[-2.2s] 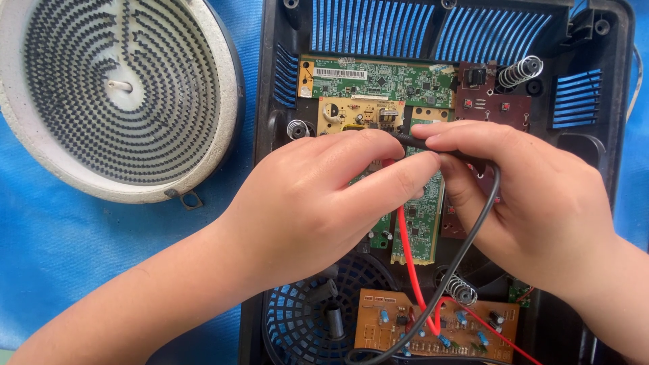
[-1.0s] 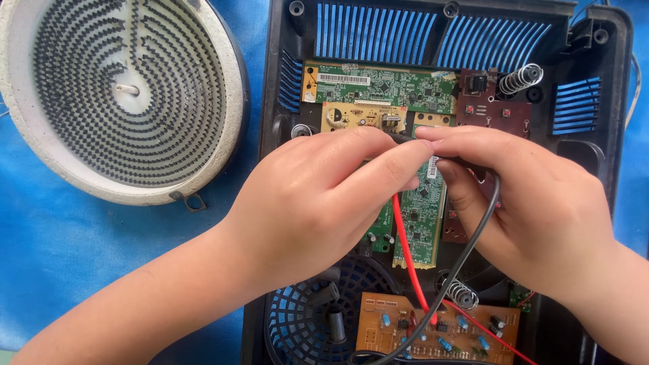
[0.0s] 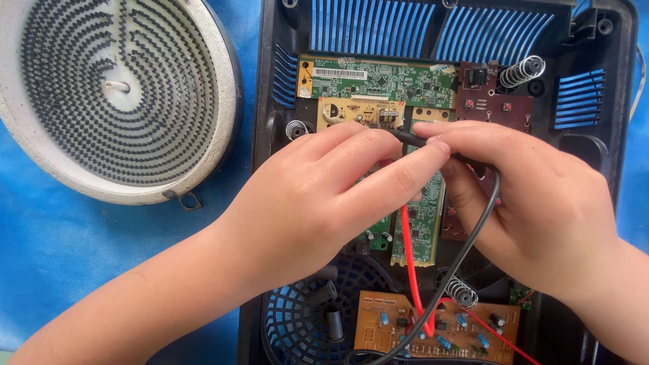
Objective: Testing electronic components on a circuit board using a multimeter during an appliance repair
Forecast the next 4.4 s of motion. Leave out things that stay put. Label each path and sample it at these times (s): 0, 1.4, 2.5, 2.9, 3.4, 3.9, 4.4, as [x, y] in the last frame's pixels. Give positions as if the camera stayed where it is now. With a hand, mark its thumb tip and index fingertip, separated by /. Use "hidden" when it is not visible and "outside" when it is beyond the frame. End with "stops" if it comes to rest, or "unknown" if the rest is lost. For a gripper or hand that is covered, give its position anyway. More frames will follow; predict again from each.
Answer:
red multimeter probe: [387, 162] [381, 156] [381, 156] [378, 153] stops
left hand: [403, 177]/[436, 149] [387, 170]/[412, 160] [376, 166]/[395, 174] [383, 163]/[395, 168] [382, 167]/[396, 168] [384, 164]/[398, 165] [392, 166]/[406, 154]
right hand: [449, 159]/[436, 132] [447, 159]/[436, 133] [445, 161]/[436, 138] [448, 157]/[437, 133] [448, 160]/[434, 140] [453, 158]/[439, 143] [447, 177]/[426, 158]

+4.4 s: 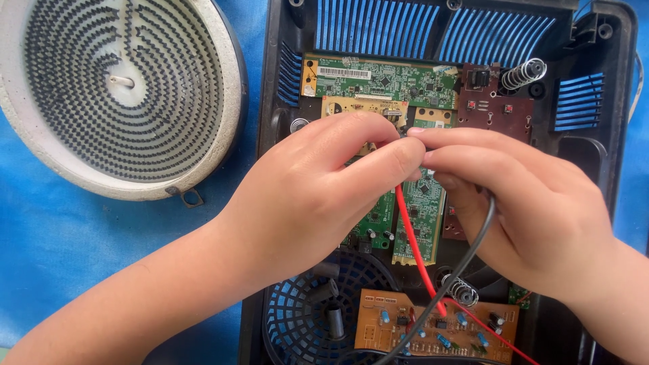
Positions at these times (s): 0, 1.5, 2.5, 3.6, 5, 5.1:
red multimeter probe: [381, 147] [369, 140] [361, 129] [361, 124] [352, 114] [351, 113]
black multimeter probe: [428, 151] [408, 150] [403, 146] [394, 129] stops
left hand: [396, 165]/[410, 153] [355, 138]/[393, 117] [341, 133]/[380, 111] [345, 129]/[380, 111] [335, 128]/[366, 103] [335, 128]/[367, 103]
right hand: [450, 177]/[429, 158] [442, 181]/[407, 164] [443, 183]/[408, 163] [448, 173]/[403, 141] stops

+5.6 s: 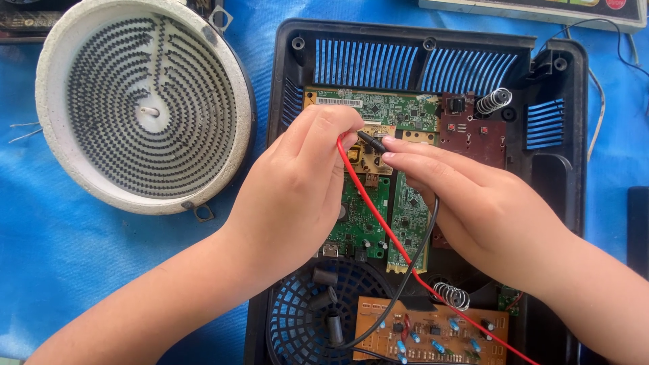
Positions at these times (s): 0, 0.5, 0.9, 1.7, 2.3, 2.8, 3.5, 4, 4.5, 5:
red multimeter probe: [344, 136] [346, 138] [347, 140] [348, 142] [349, 144] [350, 143] [349, 143] [350, 143] [350, 144] [358, 157]
black multimeter probe: [379, 147] [379, 147] [380, 148] [379, 148] [380, 150] [381, 149] [380, 149] [380, 149] [380, 150] [414, 156]
left hand: [333, 146]/[356, 128] [333, 148]/[358, 130] [331, 150]/[357, 137] [332, 150]/[359, 135] [333, 151]/[362, 136] [334, 152]/[361, 134] [334, 152]/[361, 134] [332, 153]/[359, 138] [334, 152]/[361, 136] [350, 156]/[378, 139]
right hand: [425, 186]/[392, 159] [430, 186]/[391, 159] [432, 189]/[390, 159] [433, 186]/[389, 160] [429, 185]/[389, 161] [428, 187]/[390, 161] [430, 185]/[390, 161] [427, 187]/[389, 161] [427, 187]/[389, 161] [440, 177]/[416, 144]

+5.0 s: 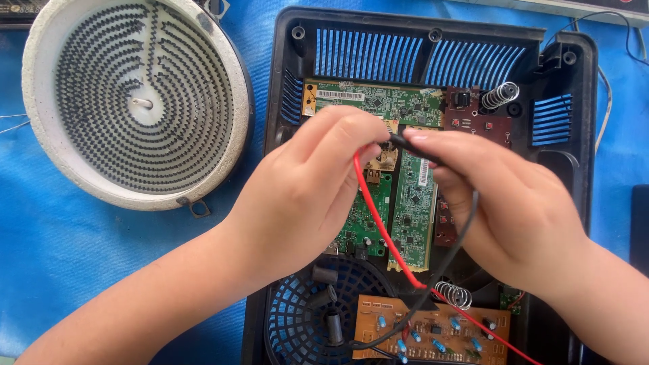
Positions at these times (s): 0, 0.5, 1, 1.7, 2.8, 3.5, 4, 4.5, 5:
red multimeter probe: [362, 152] [376, 166] [377, 169] [379, 171] [382, 158] [398, 144] [409, 143] [411, 141] [404, 143]
black multimeter probe: [419, 151] [428, 154] [427, 154] [429, 156] [427, 164] [434, 162] stops
left hand: [353, 150]/[383, 133] [362, 166]/[394, 154] [357, 170]/[396, 151] [370, 167]/[397, 155] [382, 176]/[404, 150] [379, 170]/[401, 150] [383, 167]/[409, 148] [384, 163]/[412, 148] [376, 170]/[404, 144]
right hand: [446, 174]/[421, 139] [452, 167]/[425, 143] [446, 169]/[423, 141] [439, 177]/[417, 147] [439, 184]/[416, 154] [446, 188]/[424, 156] [439, 186]/[422, 156] [441, 187]/[425, 156] [444, 188]/[424, 156]

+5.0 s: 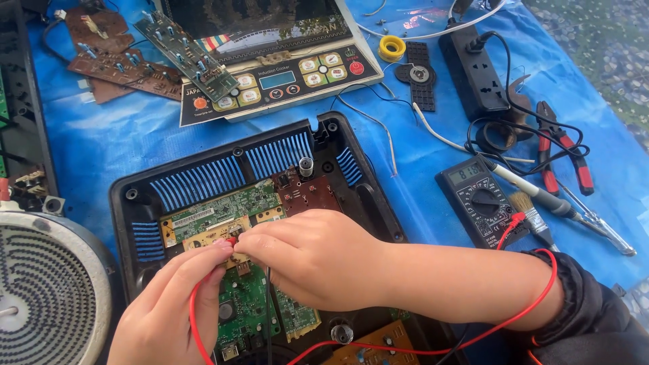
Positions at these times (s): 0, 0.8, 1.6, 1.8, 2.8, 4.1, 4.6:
red multimeter probe: [229, 243] [230, 245] [219, 257] [220, 251] [212, 261] [200, 248] [195, 251]
black multimeter probe: [251, 248] [253, 249] [251, 249] [249, 248] [251, 249] [257, 221] [270, 264]
left hand: [216, 274]/[229, 244] [219, 275]/[229, 248] [221, 276]/[227, 250] [221, 278]/[228, 249] [218, 276]/[226, 248] [193, 265]/[200, 245] [190, 264]/[196, 245]
right hand: [270, 262]/[242, 248] [272, 261]/[244, 250] [266, 258]/[238, 249] [263, 262]/[239, 250] [267, 260]/[238, 247] [272, 225]/[260, 213] [280, 223]/[259, 217]

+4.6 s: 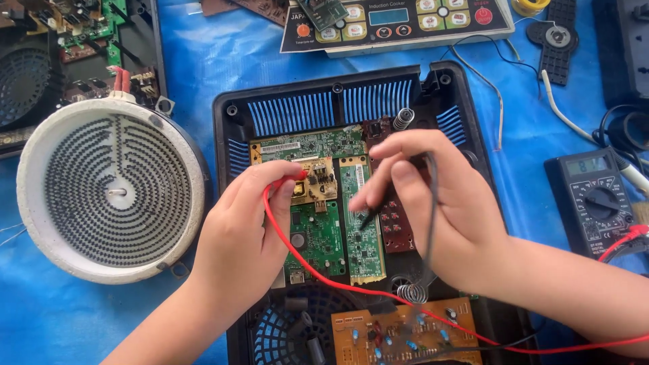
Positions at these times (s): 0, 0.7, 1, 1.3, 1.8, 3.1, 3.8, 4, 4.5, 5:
red multimeter probe: [295, 176] [283, 179] [288, 179] [289, 177] [282, 180] [283, 166] [290, 165] [291, 164] [292, 163] [286, 164]
black multimeter probe: [378, 206] [446, 260] [430, 272] [437, 254] [471, 98] [355, 148] [351, 145] [351, 145] [346, 148] [354, 145]
left hand: [289, 188]/[296, 170] [285, 190]/[292, 168] [286, 189]/[295, 171] [287, 186]/[296, 170] [285, 191]/[292, 171] [270, 170]/[287, 162] [281, 172]/[298, 159] stops
right hand: [401, 165]/[376, 155] [435, 273]/[434, 279] [420, 292]/[421, 285] [430, 273]/[408, 257] [560, 18]/[501, 64] [361, 148]/[357, 144] [362, 141]/[351, 132] [360, 143]/[352, 138] [358, 150]/[348, 145] [361, 146]/[354, 140]

